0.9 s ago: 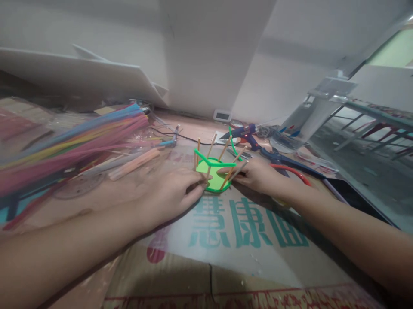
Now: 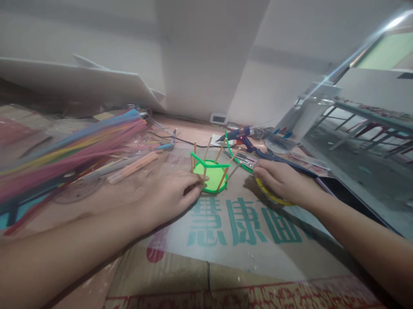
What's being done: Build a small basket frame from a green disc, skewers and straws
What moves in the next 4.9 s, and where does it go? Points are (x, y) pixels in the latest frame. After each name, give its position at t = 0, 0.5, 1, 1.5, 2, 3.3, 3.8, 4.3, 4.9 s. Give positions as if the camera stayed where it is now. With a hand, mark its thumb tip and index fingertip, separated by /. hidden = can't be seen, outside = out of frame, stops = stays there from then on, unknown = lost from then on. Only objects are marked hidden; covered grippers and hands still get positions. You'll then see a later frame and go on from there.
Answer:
blue hot glue gun: (237, 135) (237, 135) (237, 135) (237, 135) (240, 134) hidden (287, 156) stops
left hand: (200, 187)/(203, 189) (200, 187)/(203, 189) (200, 187)/(203, 189) (188, 175)/(190, 176) (228, 171)/(219, 162) (220, 165)/(212, 169) stops
right hand: (251, 171)/(253, 179) (231, 185)/(233, 187) (296, 131)/(294, 137) (263, 146)/(263, 139) (241, 143)/(239, 141) unknown

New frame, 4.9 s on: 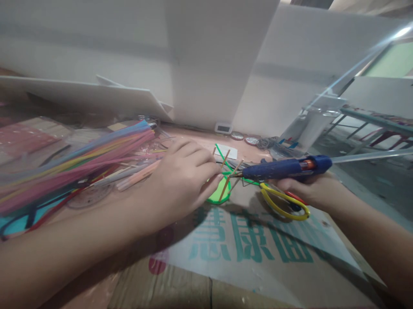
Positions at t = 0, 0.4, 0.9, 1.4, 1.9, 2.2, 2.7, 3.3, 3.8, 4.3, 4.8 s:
blue hot glue gun: (290, 168) (291, 168) (287, 166) (261, 149) (247, 141) (244, 138) (237, 143) stops
left hand: (222, 177)/(217, 178) (223, 177)/(216, 179) (224, 178)/(217, 179) (224, 177)/(220, 177) (220, 175)/(221, 172) (220, 175)/(223, 172) (219, 174)/(221, 172) (222, 179)/(223, 174) stops

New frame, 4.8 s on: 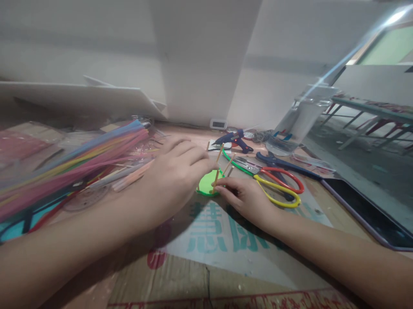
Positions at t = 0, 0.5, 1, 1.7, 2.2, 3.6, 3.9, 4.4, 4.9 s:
left hand: (209, 172)/(215, 171) (209, 172)/(219, 170) (210, 173)/(219, 167) (210, 160)/(195, 164) (205, 158)/(207, 152) (208, 170)/(213, 164) (176, 121)/(177, 112) (196, 189)/(190, 162) (197, 181)/(200, 164)
right hand: (216, 188)/(211, 189) (215, 189)/(210, 189) (215, 188)/(211, 190) (227, 185)/(223, 183) (221, 190)/(216, 181) (221, 189)/(216, 187) (238, 179)/(242, 182) (230, 175)/(230, 154) (231, 178)/(228, 159)

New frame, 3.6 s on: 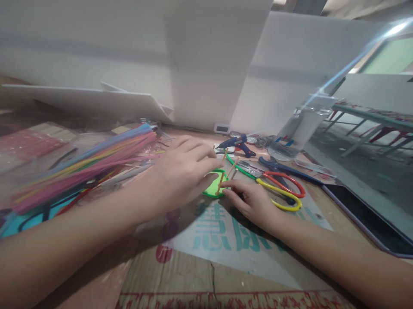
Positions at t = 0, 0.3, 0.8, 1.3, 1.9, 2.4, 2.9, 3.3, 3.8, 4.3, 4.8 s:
left hand: (215, 173)/(220, 167) (188, 127)/(188, 119) (202, 190)/(196, 164) (202, 183)/(205, 167) (197, 179)/(202, 158) (185, 165)/(204, 159) (181, 167)/(190, 158) (199, 187)/(200, 191) (195, 183)/(192, 188) (198, 181)/(207, 177) (195, 176)/(200, 173)
right hand: (225, 191)/(220, 189) (241, 182)/(246, 185) (234, 178)/(234, 158) (235, 181)/(232, 162) (230, 184)/(225, 167) (229, 183)/(226, 167) (230, 184)/(226, 166) (231, 181)/(229, 163) (231, 182)/(228, 166) stops

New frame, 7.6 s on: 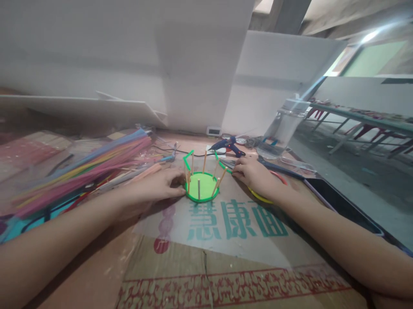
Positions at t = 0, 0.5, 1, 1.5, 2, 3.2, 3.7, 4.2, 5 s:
long green pipe cleaner: (226, 167) (246, 137) (241, 158) (215, 20) (224, 116) (312, 137) (320, 83) (222, 173) (224, 182)
left hand: (189, 191)/(195, 186) (183, 184)/(189, 179) (193, 174)/(200, 119) (152, 126)/(166, 137) (201, 170)/(207, 182) (164, 152)/(166, 158) (141, 123)/(143, 119) (191, 181)/(195, 187) (199, 186)/(208, 182)
right hand: (232, 173)/(232, 178) (261, 137)/(262, 138) (277, 169)/(276, 162) (274, 142)/(265, 137) (239, 163)/(224, 144) (282, 130)/(250, 138) (291, 123)/(267, 132) (236, 177)/(221, 173) (227, 184)/(211, 177)

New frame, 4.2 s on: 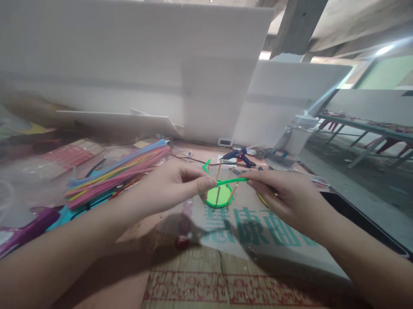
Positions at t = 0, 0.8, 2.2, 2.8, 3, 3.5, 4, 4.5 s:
long green pipe cleaner: (237, 180) (239, 188) (234, 185) (254, 184) (248, 187) (246, 188) (241, 179) (232, 186)
left hand: (215, 185)/(216, 191) (218, 190)/(225, 187) (215, 196)/(207, 207) (227, 191)/(228, 180) (225, 195)/(223, 188) (225, 193)/(221, 191) (220, 187)/(223, 178) (221, 187)/(226, 184)
right hand: (251, 184)/(237, 180) (243, 189)/(229, 183) (242, 188)/(236, 187) (242, 188)/(238, 183) (237, 190)/(233, 189) (237, 189)/(234, 190) (249, 182)/(238, 180) (240, 189)/(233, 190)

